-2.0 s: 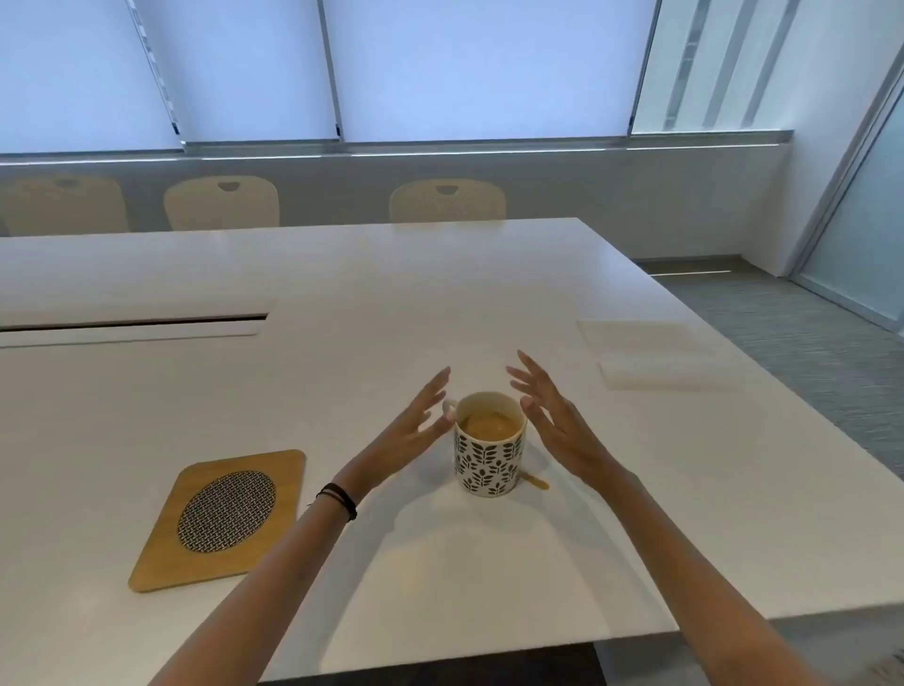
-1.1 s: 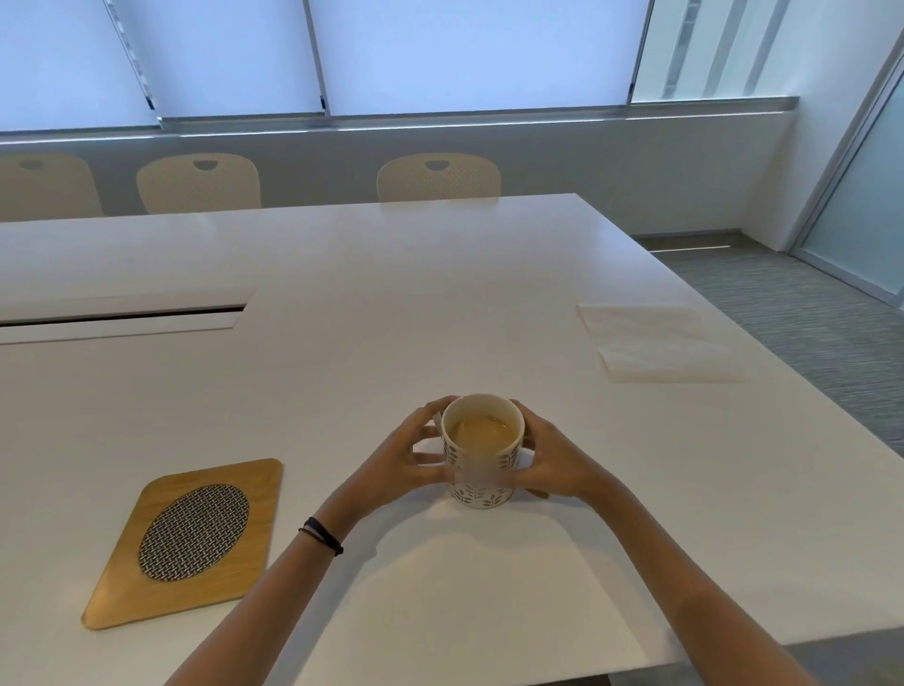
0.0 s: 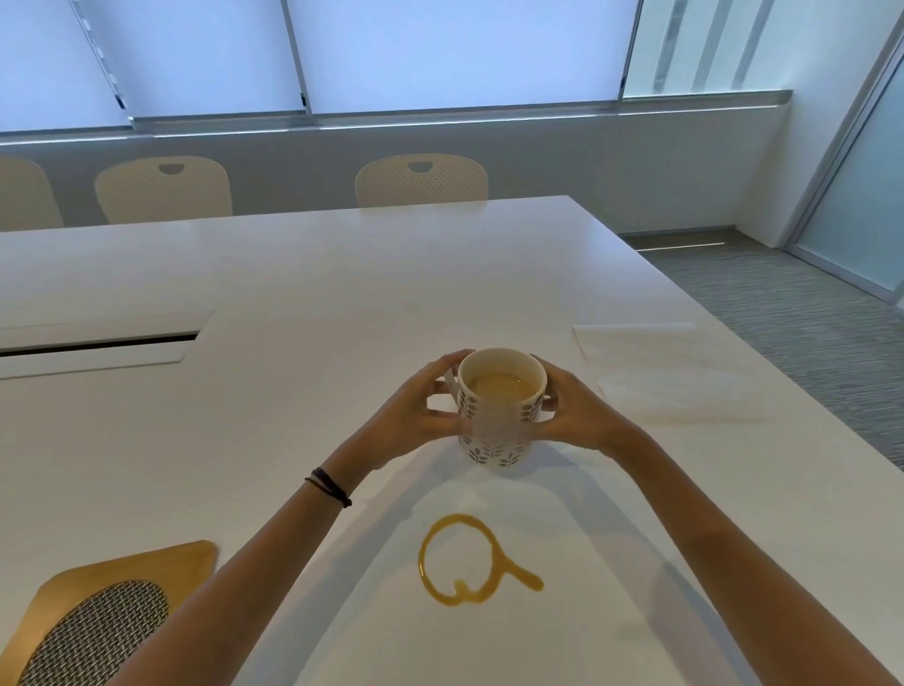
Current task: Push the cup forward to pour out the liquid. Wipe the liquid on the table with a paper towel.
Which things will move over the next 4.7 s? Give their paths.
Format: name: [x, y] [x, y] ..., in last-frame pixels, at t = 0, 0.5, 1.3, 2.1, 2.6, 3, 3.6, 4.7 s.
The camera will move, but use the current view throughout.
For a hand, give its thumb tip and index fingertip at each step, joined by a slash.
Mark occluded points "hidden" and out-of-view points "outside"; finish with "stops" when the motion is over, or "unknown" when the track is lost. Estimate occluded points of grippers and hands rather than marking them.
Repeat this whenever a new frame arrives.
leaf-patterned mug: [499, 407] [527, 348] [531, 336] stops
white paper towel: [664, 372] [664, 372] [664, 372] [664, 372] [664, 372] [664, 372] [686, 410] [529, 364]
left hand: [482, 423]/[484, 354] [514, 362]/[514, 309] [517, 354]/[515, 309] [473, 366]/[464, 329] [430, 388]/[423, 360] [417, 402]/[409, 373] [407, 423]/[400, 394] [467, 433]/[462, 404]
right hand: [501, 432]/[497, 363] [529, 371]/[526, 321] [533, 362]/[528, 319] [560, 384]/[564, 328] [590, 389]/[615, 352] [600, 398]/[618, 360] [629, 424]/[623, 390] [573, 343]/[564, 322]

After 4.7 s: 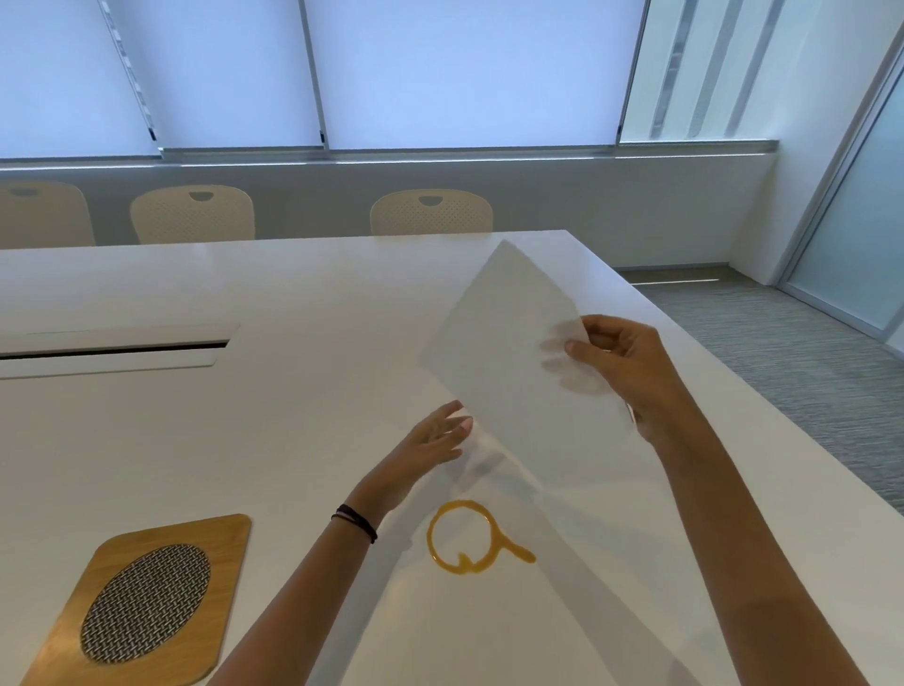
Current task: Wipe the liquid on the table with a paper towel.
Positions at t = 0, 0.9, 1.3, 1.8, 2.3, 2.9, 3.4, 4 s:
white paper towel: [525, 365] [500, 393] [505, 428] [500, 454] [499, 457] [488, 404] [516, 396] [487, 502]
left hand: [472, 423]/[468, 403] [406, 388]/[419, 366] [388, 407]/[424, 406] [440, 418]/[443, 398] [452, 449]/[473, 438] [460, 437]/[458, 389] [430, 446]/[448, 433] [369, 453]/[370, 428]
right hand: [561, 346]/[553, 327] [567, 368]/[564, 352] [567, 379]/[569, 377] [552, 389]/[557, 393] [572, 352]/[558, 348] [510, 394]/[495, 371] [530, 395]/[528, 392] [493, 506]/[456, 467]

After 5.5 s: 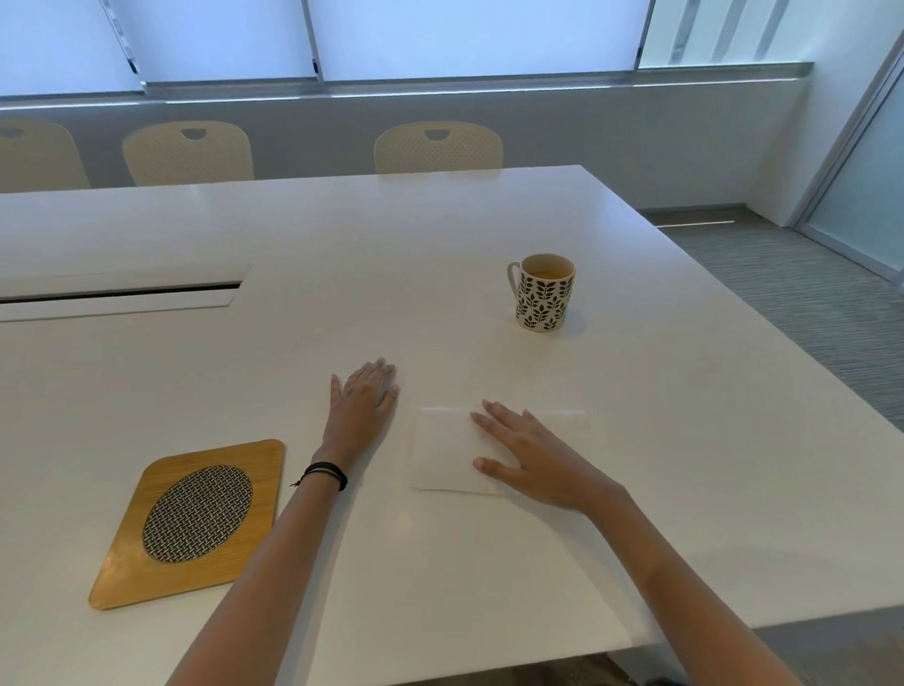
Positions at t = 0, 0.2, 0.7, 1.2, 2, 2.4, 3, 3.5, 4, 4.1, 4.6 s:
white paper towel: [497, 450] [498, 452] [497, 452] [497, 451] [463, 494] [432, 515] [512, 410] [493, 386] [501, 373] [503, 373] [493, 423]
left hand: [391, 384]/[390, 362] [392, 383]/[391, 362] [391, 384]/[390, 362] [391, 383]/[391, 362] [384, 376]/[386, 359] [366, 370]/[379, 354] [449, 380]/[476, 398] [453, 362]/[464, 382] [452, 365]/[471, 371] [451, 371]/[472, 374] [444, 357]/[473, 374]
right hand: [476, 460]/[473, 410] [469, 472]/[470, 411] [479, 430]/[474, 402] [470, 413]/[464, 410] [426, 452]/[425, 455] [382, 482]/[376, 484] [534, 359]/[505, 357] [589, 350]/[540, 340] [529, 372]/[540, 337] [537, 374]/[531, 349] [530, 418]/[511, 391]

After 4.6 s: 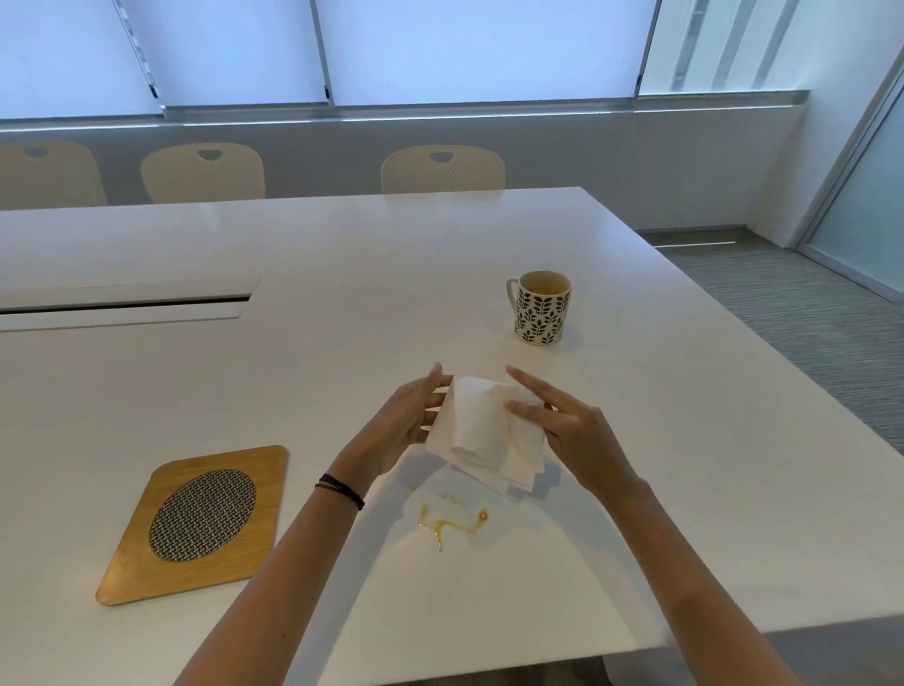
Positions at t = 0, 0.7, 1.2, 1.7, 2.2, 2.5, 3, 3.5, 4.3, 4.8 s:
white paper towel: [489, 431] [494, 419] [495, 420] [438, 475] [426, 495] [441, 510] [540, 449] [432, 512] [503, 426] [504, 420]
left hand: [442, 366]/[471, 384] [465, 386]/[467, 367] [440, 383]/[445, 375] [392, 399]/[393, 383] [391, 399]/[392, 382] [390, 399]/[393, 382] [389, 401]/[391, 384] [389, 400]/[392, 384] [426, 392]/[456, 397] [454, 401]/[472, 385]
right hand: [525, 427]/[507, 401] [509, 429]/[493, 401] [507, 402]/[502, 393] [435, 494]/[407, 469] [429, 531]/[395, 505] [456, 550]/[419, 521] [542, 481]/[517, 454] [433, 563]/[402, 531] [541, 401]/[514, 403] [524, 409]/[513, 396]

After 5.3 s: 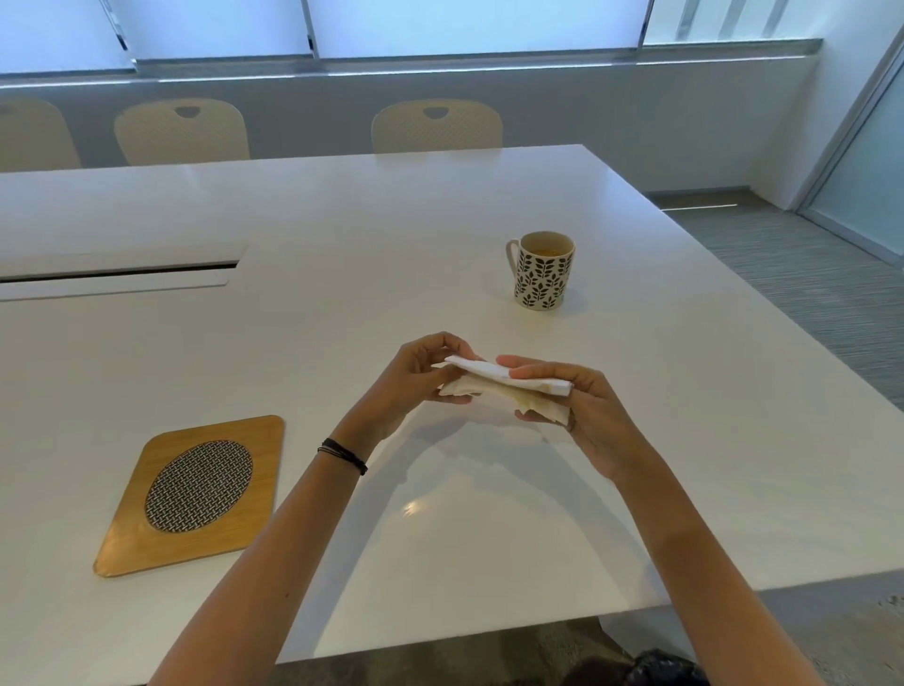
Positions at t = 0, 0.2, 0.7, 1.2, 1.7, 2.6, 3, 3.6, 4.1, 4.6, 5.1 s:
leaf-patterned mug: [542, 270] [542, 270] [542, 270] [542, 270] [542, 270] [542, 270] [542, 270] [543, 271] [541, 274] [551, 256] [551, 244]
white paper towel: [506, 388] [504, 381] [499, 399] [486, 442] [401, 558] [550, 471] [576, 371] [636, 287] [634, 279] [608, 290] [540, 298]
left hand: [467, 366]/[476, 363] [466, 364]/[475, 365] [477, 385]/[486, 387] [411, 365]/[432, 362] [399, 352]/[410, 336] [432, 324]/[438, 310] [478, 296]/[484, 281] [517, 235]/[520, 255] [519, 237]/[530, 254] [522, 223]/[531, 239] [520, 207]/[531, 225]
right hand: [531, 388]/[508, 377] [532, 402]/[509, 373] [531, 413]/[509, 386] [517, 447]/[484, 424] [433, 549]/[396, 528] [581, 454]/[535, 452] [607, 370]/[573, 351] [640, 285]/[639, 266] [645, 274]/[627, 269] [608, 292]/[633, 277] [544, 290]/[540, 276]

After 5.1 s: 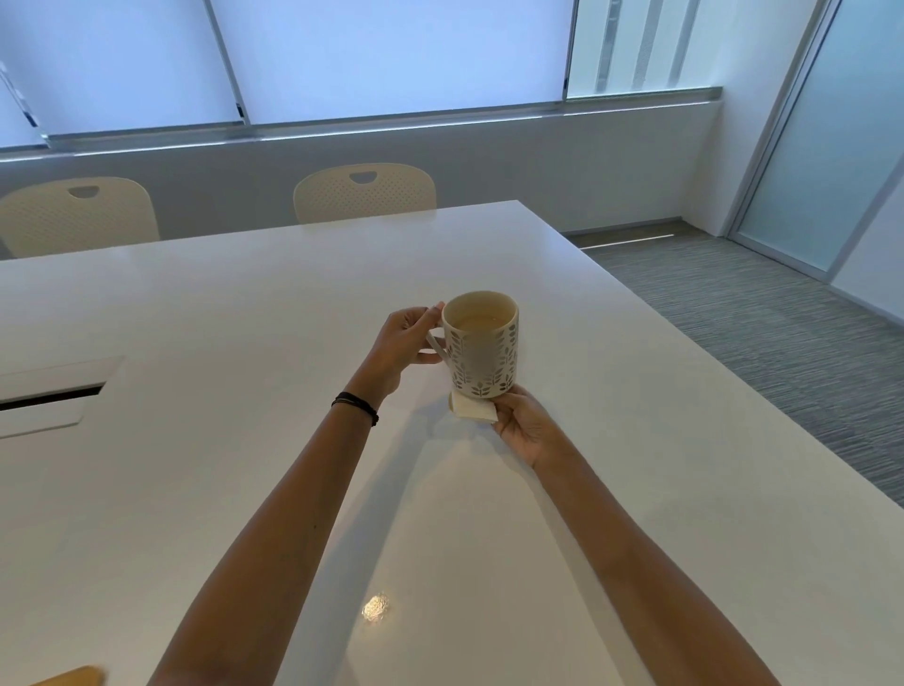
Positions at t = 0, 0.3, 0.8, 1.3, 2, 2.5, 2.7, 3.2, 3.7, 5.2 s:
leaf-patterned mug: [480, 345] [468, 336] [476, 337] [460, 336] [460, 338] [410, 344] [408, 346] [413, 341] [426, 343] [469, 371]
white paper towel: [477, 406] [512, 388] [471, 406] [511, 378] [502, 390] [553, 365] [510, 366] [478, 381] [456, 425] [545, 395]
left hand: [438, 304]/[455, 322] [425, 299]/[437, 320] [431, 302]/[447, 322] [417, 302]/[429, 322] [415, 305]/[429, 325] [366, 317]/[383, 333] [364, 321]/[381, 337] [368, 316]/[384, 332] [383, 320]/[400, 336] [432, 357]/[434, 349]
right hand: [482, 395]/[475, 378] [511, 384]/[500, 363] [480, 392]/[472, 377] [522, 381]/[513, 359] [522, 387]/[507, 367] [581, 361]/[551, 348] [536, 379]/[511, 358] [489, 394]/[476, 372] [471, 436]/[444, 415] [550, 382]/[532, 373]

